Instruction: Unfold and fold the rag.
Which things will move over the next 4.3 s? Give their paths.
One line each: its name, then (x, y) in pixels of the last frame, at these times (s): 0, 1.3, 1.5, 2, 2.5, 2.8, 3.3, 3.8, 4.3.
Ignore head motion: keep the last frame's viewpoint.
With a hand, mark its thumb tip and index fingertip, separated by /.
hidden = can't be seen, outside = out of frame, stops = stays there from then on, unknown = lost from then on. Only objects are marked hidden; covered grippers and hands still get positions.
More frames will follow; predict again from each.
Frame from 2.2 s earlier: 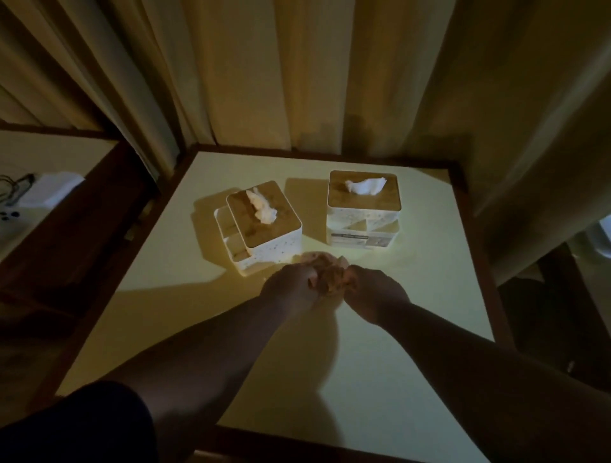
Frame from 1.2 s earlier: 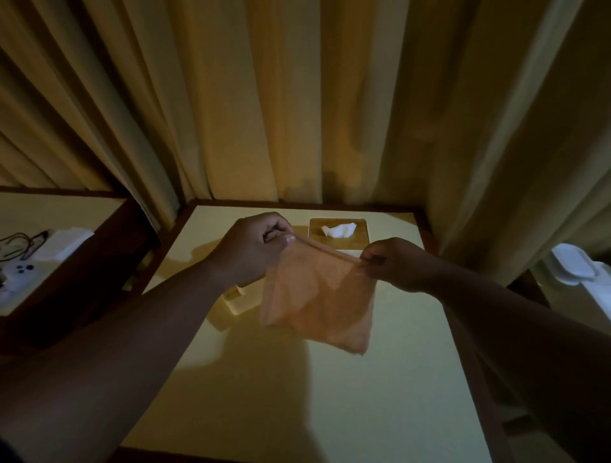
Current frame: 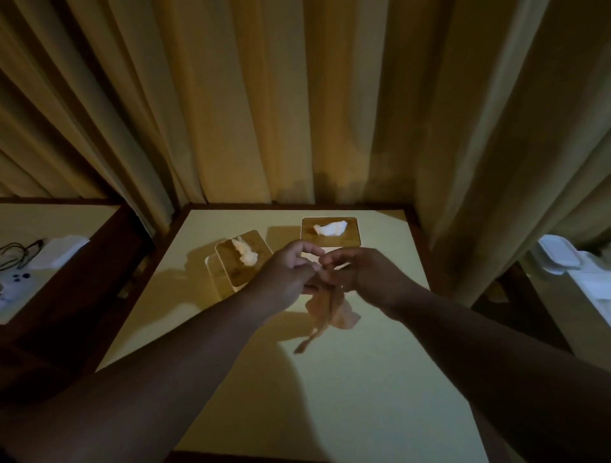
orange-brown rag: (327, 305) (320, 287) (320, 281) (321, 343) (324, 338) (322, 342) (324, 342) (337, 339) (313, 312)
left hand: (314, 268)/(324, 259) (295, 250)/(297, 248) (297, 268)/(297, 268) (301, 343)/(300, 341) (306, 363)/(310, 353) (301, 360)/(298, 361) (301, 340)/(293, 335) (340, 323)/(326, 324) (259, 280)/(256, 276)
right hand: (323, 271)/(318, 268) (350, 243)/(343, 250) (353, 267)/(348, 271) (353, 342)/(349, 340) (345, 365)/(329, 335) (344, 358)/(339, 352) (347, 348)/(348, 349) (331, 346)/(333, 315) (308, 299)/(304, 302)

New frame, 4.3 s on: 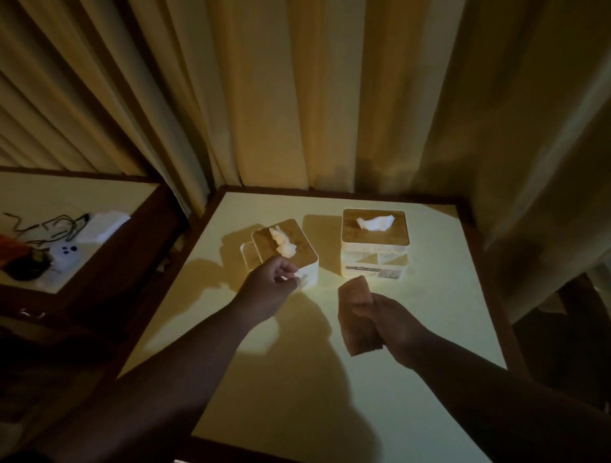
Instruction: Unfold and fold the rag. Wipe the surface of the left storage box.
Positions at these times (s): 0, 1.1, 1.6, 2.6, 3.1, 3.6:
orange-brown rag: (356, 317) (313, 276) (344, 300) (297, 313) (295, 313) (311, 285)
white tissue storage box with wooden lid: (281, 253) (274, 258) (276, 293) (273, 293) stops
left hand: (300, 277)/(297, 273) (280, 220)/(270, 216) (268, 273)/(261, 258) (285, 365)/(276, 329) (289, 352)/(279, 335) (290, 352)/(271, 344)
right hand: (352, 302)/(346, 304) (311, 246)/(308, 281) (338, 276)/(340, 308) (313, 318)/(301, 297) (307, 326)/(288, 302) (319, 304)/(306, 276)

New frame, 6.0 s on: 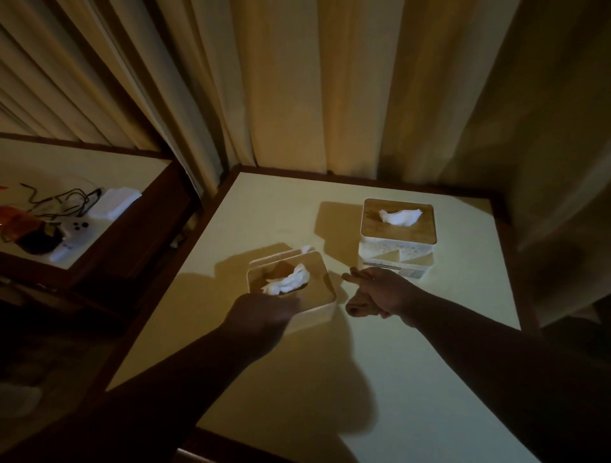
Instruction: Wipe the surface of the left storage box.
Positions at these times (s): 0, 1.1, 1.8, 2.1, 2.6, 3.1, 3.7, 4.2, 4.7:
orange-brown rag: (362, 305) (311, 308) (314, 302) (315, 307) (314, 293) (338, 301) (348, 352) (336, 290) (319, 305)
white tissue storage box with wooden lid: (290, 287) (284, 287) (284, 286) (285, 286) (284, 286) (285, 287) (299, 292) (300, 291) (308, 294)
left hand: (298, 311)/(300, 304) (293, 365)/(287, 306) (294, 360)/(288, 302) (296, 362)/(289, 302) (296, 360)/(288, 301) (294, 355)/(289, 299) (294, 307)/(279, 284) (308, 307)/(271, 267) (308, 309)/(283, 258)
right hand: (347, 275)/(349, 292) (325, 313)/(300, 292) (331, 313)/(308, 292) (330, 316)/(306, 293) (336, 305)/(309, 288) (328, 280)/(320, 273) (337, 361)/(321, 322) (336, 273)/(328, 270) (324, 319)/(303, 291)

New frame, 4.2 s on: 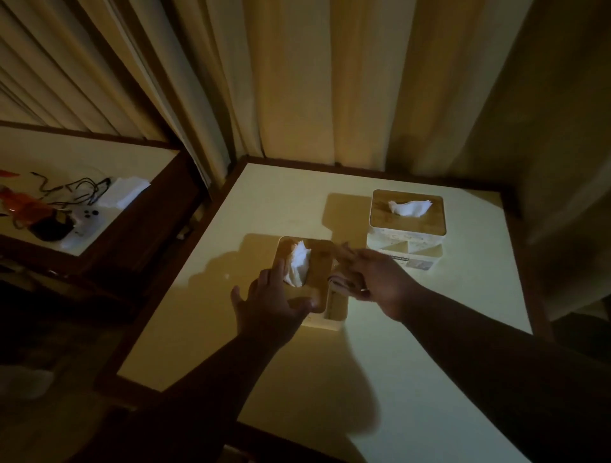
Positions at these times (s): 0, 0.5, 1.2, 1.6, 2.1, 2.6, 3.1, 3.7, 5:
orange-brown rag: (346, 279) (328, 293) (343, 279) (352, 273) (356, 271) (348, 280) (395, 282) (339, 319) (342, 312)
white tissue storage box with wooden lid: (309, 280) (318, 282) (320, 283) (320, 283) (321, 283) (321, 283) (329, 290) (321, 289) (320, 291)
left hand: (318, 295)/(281, 255) (318, 297)/(292, 247) (315, 302)/(294, 247) (315, 302)/(294, 246) (316, 304)/(294, 247) (315, 306)/(298, 248) (313, 316)/(324, 240) (316, 307)/(300, 236) (316, 307)/(301, 240)
right hand: (346, 262)/(338, 259) (334, 307)/(312, 279) (351, 291)/(337, 259) (355, 297)/(341, 259) (361, 289)/(345, 250) (342, 303)/(333, 270) (390, 271)/(383, 266) (350, 345)/(329, 305) (353, 331)/(329, 293)

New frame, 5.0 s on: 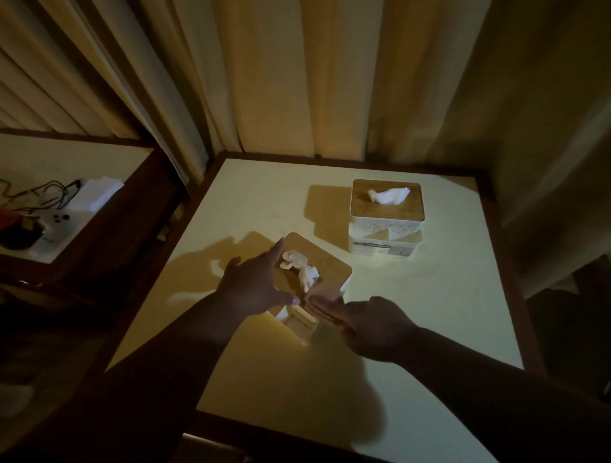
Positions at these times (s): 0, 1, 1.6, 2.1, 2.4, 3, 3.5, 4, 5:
orange-brown rag: (326, 302) (364, 315) (331, 284) (314, 308) (328, 297) (325, 301) (323, 302) (339, 280) (333, 295)
white tissue storage box with wooden lid: (304, 283) (300, 261) (301, 260) (301, 260) (306, 256) stops
left hand: (300, 298)/(282, 233) (309, 277)/(278, 215) (308, 278)/(283, 217) (308, 277)/(283, 218) (318, 268)/(283, 215) stops
right hand: (338, 319)/(312, 284) (370, 315)/(363, 313) (336, 275)/(331, 282) (321, 301)/(321, 311) (327, 288)/(327, 298) (328, 286)/(327, 298) (327, 289)/(326, 296) (344, 262)/(341, 274) (337, 282)/(331, 288)

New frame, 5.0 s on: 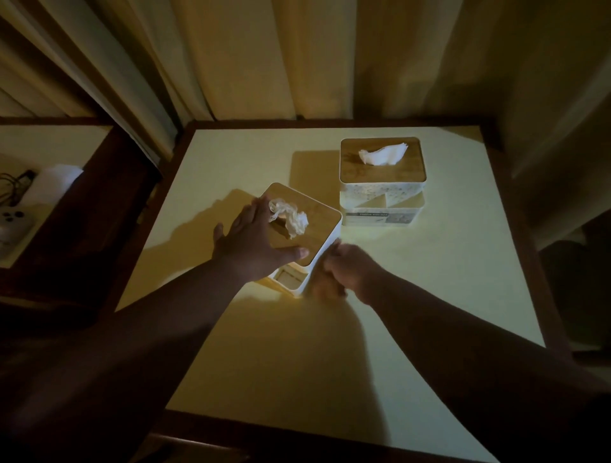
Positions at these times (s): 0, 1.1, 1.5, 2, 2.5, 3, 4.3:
orange-brown rag: (327, 275) (350, 284) (345, 299) (342, 301) (335, 303) (326, 296) (279, 295)
white tissue storage box with wooden lid: (292, 234) (265, 247) (273, 243) (272, 244) (272, 243) (272, 242) (271, 234)
left hand: (307, 248)/(263, 192) (303, 271)/(247, 205) (287, 273)/(244, 201) (253, 232)/(271, 208) (258, 232)/(262, 207) (280, 261)/(244, 204) (271, 266)/(248, 196)
right hand: (331, 260)/(325, 267) (357, 269)/(350, 275) (348, 285)/(341, 288) (343, 287)/(338, 291) (335, 286)/(330, 292) (321, 288)/(316, 298) (280, 281)/(281, 295)

